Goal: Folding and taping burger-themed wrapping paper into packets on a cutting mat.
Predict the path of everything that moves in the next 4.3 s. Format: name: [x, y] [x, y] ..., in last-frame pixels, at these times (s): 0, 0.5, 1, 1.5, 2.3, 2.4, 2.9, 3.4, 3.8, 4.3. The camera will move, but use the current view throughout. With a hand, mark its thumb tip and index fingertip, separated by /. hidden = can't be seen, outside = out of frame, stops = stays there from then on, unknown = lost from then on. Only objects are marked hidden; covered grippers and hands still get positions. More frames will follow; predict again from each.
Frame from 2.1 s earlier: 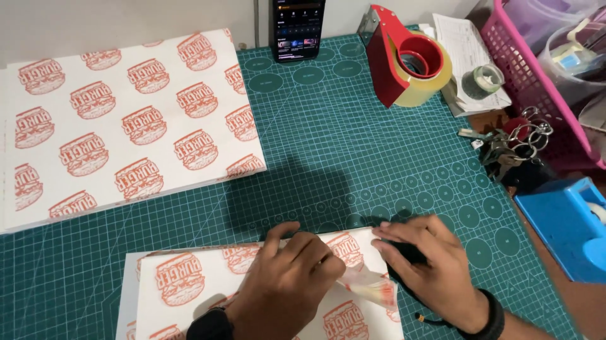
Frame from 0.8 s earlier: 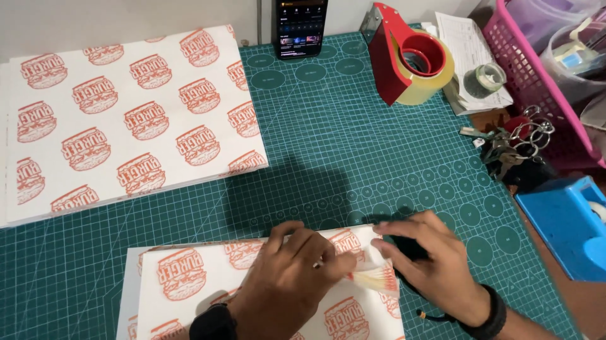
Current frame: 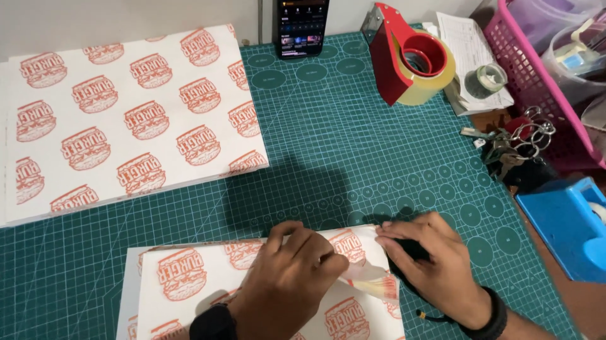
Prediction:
left hand: [330, 258]/[333, 271] [336, 258]/[345, 265] [330, 251]/[335, 266] [321, 256]/[337, 263] [327, 258]/[342, 262] [319, 259]/[339, 268] [327, 255]/[352, 267] [343, 263]/[353, 261] [332, 258]/[343, 264] [330, 258]/[331, 275]
right hand: [380, 245]/[384, 229] [389, 250]/[399, 233] [397, 260]/[406, 248] [394, 263]/[408, 244] [389, 252]/[405, 239] [394, 253]/[412, 240] [378, 248]/[393, 220] [385, 249]/[405, 223] [382, 260]/[394, 249] [379, 247]/[383, 234]

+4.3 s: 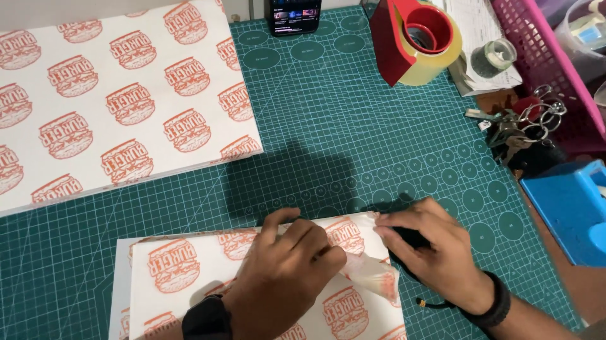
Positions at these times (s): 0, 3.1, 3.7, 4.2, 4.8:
batch of burger-print paper sheets: [261, 283] outside outside outside outside
left hand: [327, 248]/[328, 265] outside outside outside [338, 240]/[335, 223]

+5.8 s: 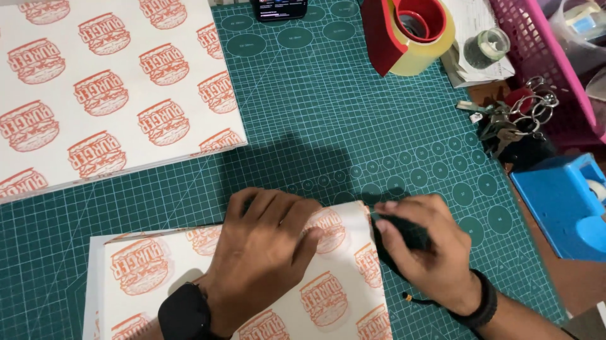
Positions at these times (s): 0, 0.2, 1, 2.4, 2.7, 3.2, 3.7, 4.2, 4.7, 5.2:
left hand: [319, 231]/[317, 211] [321, 239]/[327, 223] [319, 243]/[328, 240] [312, 248]/[326, 249] [313, 243]/[323, 250] [310, 242]/[323, 251] [302, 248]/[326, 250] [300, 252]/[325, 250] [315, 252]/[324, 249] [314, 249]/[325, 247]
right hand: [379, 226]/[387, 209] [381, 219]/[390, 202] [364, 233]/[380, 208] [376, 246]/[393, 230] [364, 238]/[378, 216] [364, 233]/[377, 215] [366, 233]/[377, 219] [363, 234]/[377, 220] [363, 238]/[377, 222] [363, 241]/[380, 225]

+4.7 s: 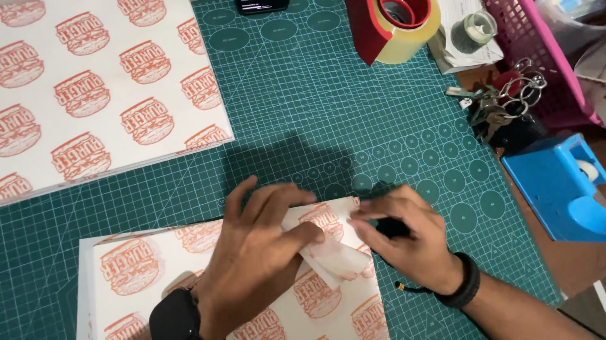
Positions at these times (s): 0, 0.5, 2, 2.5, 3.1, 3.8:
left hand: [305, 245]/[314, 241] [304, 242]/[315, 239] [309, 238]/[314, 234] [304, 238]/[313, 237] [298, 233]/[319, 230] [310, 240]/[314, 237]
right hand: [353, 229]/[366, 212] [353, 231]/[369, 215] [361, 227]/[377, 219] [367, 229]/[381, 215] [360, 222]/[373, 198] [354, 231]/[368, 217]

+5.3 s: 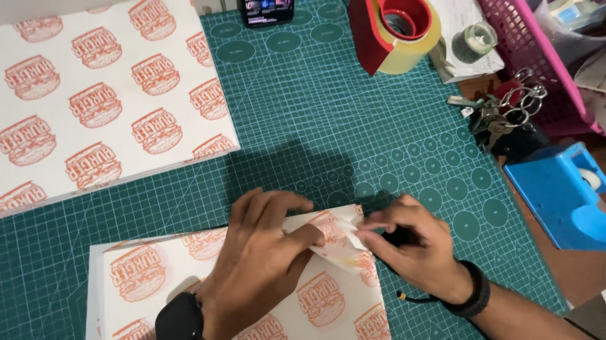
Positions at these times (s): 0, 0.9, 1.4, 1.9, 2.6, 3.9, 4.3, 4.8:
stack of burger-print paper sheets: [242, 286] [242, 284] [241, 283] [240, 286] [237, 290] [238, 291] [234, 295] [236, 296]
left hand: [317, 247]/[318, 242] [311, 250]/[316, 250] [310, 246]/[317, 248] [303, 238]/[311, 252] [305, 240]/[310, 248] [299, 238]/[322, 240] [303, 236]/[315, 247] [300, 237]/[308, 254]
right hand: [362, 236]/[375, 222] [357, 230]/[370, 208] [357, 231]/[368, 210] [357, 230]/[369, 207] [357, 239]/[370, 224] [359, 229]/[375, 206] [368, 246]/[382, 233] [357, 241]/[372, 222]

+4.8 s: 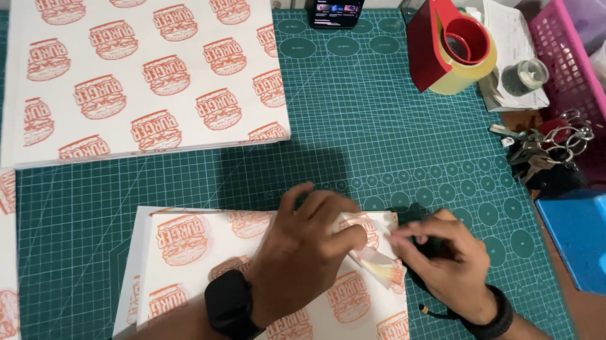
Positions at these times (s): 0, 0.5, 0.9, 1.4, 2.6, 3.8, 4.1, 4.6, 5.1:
stack of burger-print paper sheets: [273, 278] [277, 271] [292, 266] [306, 266] [293, 269] [278, 267] [274, 267] [276, 268] [279, 262]
left hand: [345, 231]/[352, 248] [347, 244]/[355, 249] [350, 244]/[362, 248] [349, 239]/[363, 240] [353, 245]/[359, 243] [346, 236]/[358, 249] [341, 234]/[355, 250] [347, 237]/[367, 234] [345, 235]/[361, 244]
right hand: [393, 245]/[414, 229] [396, 238]/[411, 231] [400, 232]/[409, 221] [401, 236]/[408, 221] [408, 249]/[416, 239] [409, 242]/[422, 227] [391, 237]/[404, 217] [394, 239]/[409, 214] [408, 240]/[421, 221]

